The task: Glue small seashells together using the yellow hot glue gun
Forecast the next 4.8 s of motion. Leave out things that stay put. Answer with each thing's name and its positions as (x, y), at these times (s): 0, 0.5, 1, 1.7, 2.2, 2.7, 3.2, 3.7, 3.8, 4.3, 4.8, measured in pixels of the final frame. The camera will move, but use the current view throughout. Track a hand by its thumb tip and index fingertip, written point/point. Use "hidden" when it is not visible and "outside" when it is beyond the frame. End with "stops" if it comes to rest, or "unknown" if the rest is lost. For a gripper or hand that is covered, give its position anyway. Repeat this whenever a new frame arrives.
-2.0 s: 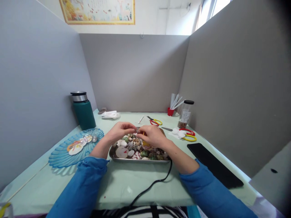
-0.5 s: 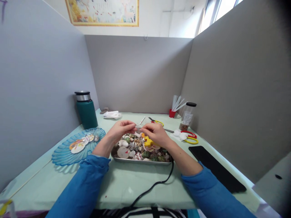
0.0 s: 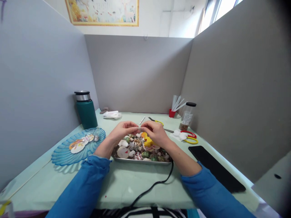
yellow hot glue gun: (149, 142) (151, 140) (155, 121) (152, 124) (150, 126) (150, 127) (152, 126) (147, 130) (147, 130) (146, 132) (151, 138)
thin metal hair clip: (139, 128) (137, 125) (133, 123) (136, 122) (135, 121) (134, 122) (134, 120) (134, 121) stops
left hand: (139, 128)/(139, 128) (136, 126)/(135, 126) (134, 125)/(132, 125) (133, 124)/(134, 123) stops
right hand: (143, 128)/(142, 129) (155, 142)/(156, 135) (158, 125)/(155, 125) (146, 132)/(144, 131) (145, 133)/(143, 133) (144, 134)/(143, 135) (146, 133)/(144, 131) (144, 137)/(144, 134) (145, 137)/(144, 134) (150, 139)/(143, 133) (151, 144)/(153, 139)

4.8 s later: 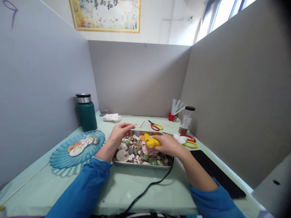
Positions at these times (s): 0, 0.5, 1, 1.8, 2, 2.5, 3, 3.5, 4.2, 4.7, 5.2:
yellow hot glue gun: (151, 142) (154, 147) (154, 147) (154, 147) (154, 147) (154, 147) (150, 145) (152, 138) (154, 127) (151, 130) (149, 131)
thin metal hair clip: (135, 125) (136, 126) (137, 127) (140, 129) (140, 129) (139, 127) (139, 126) (136, 124) (135, 122) stops
left hand: (134, 126)/(133, 126) (135, 127)/(134, 127) (137, 128)/(135, 128) (140, 130)/(137, 130) (140, 130)/(137, 130) (139, 130)/(136, 129) (138, 129)/(135, 127) (136, 127)/(134, 125) (135, 124)/(133, 124) (134, 126)/(136, 126) (134, 123)/(133, 123)
right hand: (151, 148)/(152, 142) (189, 159)/(192, 147) (200, 164)/(209, 158) (221, 172)/(213, 157) (216, 170)/(206, 156) (151, 149)/(146, 145) (154, 143)/(155, 140) (160, 145)/(157, 137) (149, 135)/(148, 134) (147, 137)/(147, 136) (147, 137)/(146, 134)

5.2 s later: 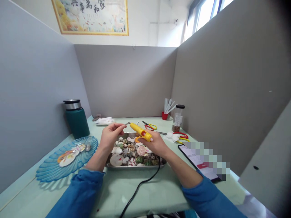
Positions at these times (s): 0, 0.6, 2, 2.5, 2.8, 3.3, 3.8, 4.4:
yellow hot glue gun: (141, 133) (138, 137) stops

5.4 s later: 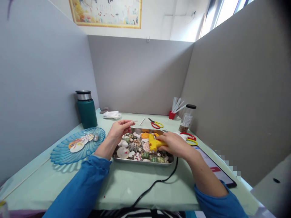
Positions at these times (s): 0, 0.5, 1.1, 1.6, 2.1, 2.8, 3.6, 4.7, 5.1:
small brown seashell: hidden hidden hidden (139, 127) (141, 120) (140, 123) (134, 119) (138, 120) (141, 123)
left hand: (134, 123)/(133, 122) (132, 120)/(131, 120) (131, 120)/(130, 120) (132, 121)/(131, 121) (136, 123)/(135, 124) (138, 125)/(136, 125) (132, 121)/(131, 121) (135, 123)/(134, 123) (140, 125)/(139, 125)
right hand: (161, 149)/(160, 141) (140, 139)/(139, 140) (136, 137)/(136, 137) (141, 129)/(138, 127) (143, 122)/(142, 119) (142, 124)/(141, 122) (142, 136)/(141, 137) (143, 128)/(141, 125) (146, 125)/(143, 123)

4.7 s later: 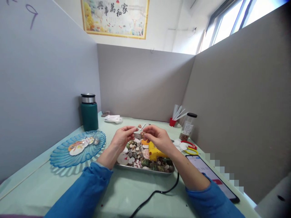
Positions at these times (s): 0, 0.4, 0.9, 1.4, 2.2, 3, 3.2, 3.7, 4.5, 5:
left hand: (138, 129)/(136, 129) (142, 132)/(141, 131) (144, 133)/(142, 133) (144, 133)/(142, 133) (141, 131)/(140, 130) (140, 131)/(141, 130) (141, 132)/(142, 131) (141, 132)/(142, 131) (141, 132)/(142, 131) (143, 132)/(144, 129)
right hand: (145, 134)/(143, 132) (148, 131)/(145, 130) (147, 133)/(145, 133) (147, 133)/(142, 133) (148, 131)/(146, 126) (148, 132)/(148, 125) (148, 131)/(146, 130) (148, 131)/(146, 127) (147, 133)/(144, 130) (147, 131)/(144, 131)

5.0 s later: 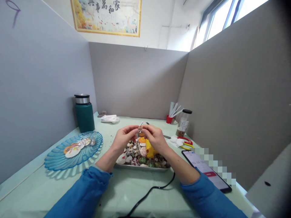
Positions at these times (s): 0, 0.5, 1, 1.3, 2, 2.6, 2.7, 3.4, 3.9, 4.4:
yellow hot glue gun: (151, 150) (151, 150) (151, 150) (151, 150) (151, 150) (151, 150) (151, 150) (151, 150) (154, 139) (152, 130)
small brown seashell: (140, 128) (140, 128) (140, 129) (139, 129) (138, 133) (137, 134) (138, 134) (140, 133) (139, 131) (138, 128)
left hand: (139, 130)/(140, 127) (139, 131)/(141, 128) (139, 131)/(140, 129) (139, 131)/(139, 131) (139, 132)/(136, 134) (139, 134)/(135, 132) (139, 133)/(136, 131) (138, 132)/(137, 132) (135, 131)/(133, 131) (134, 129)/(134, 128)
right hand: (143, 130)/(140, 129) (143, 129)/(139, 129) (143, 128)/(139, 131) (141, 131)/(138, 131) (140, 135)/(140, 136) (141, 134)/(138, 137) (141, 134)/(139, 137) (146, 133)/(145, 131) (157, 143)/(155, 138) (146, 138)/(146, 137)

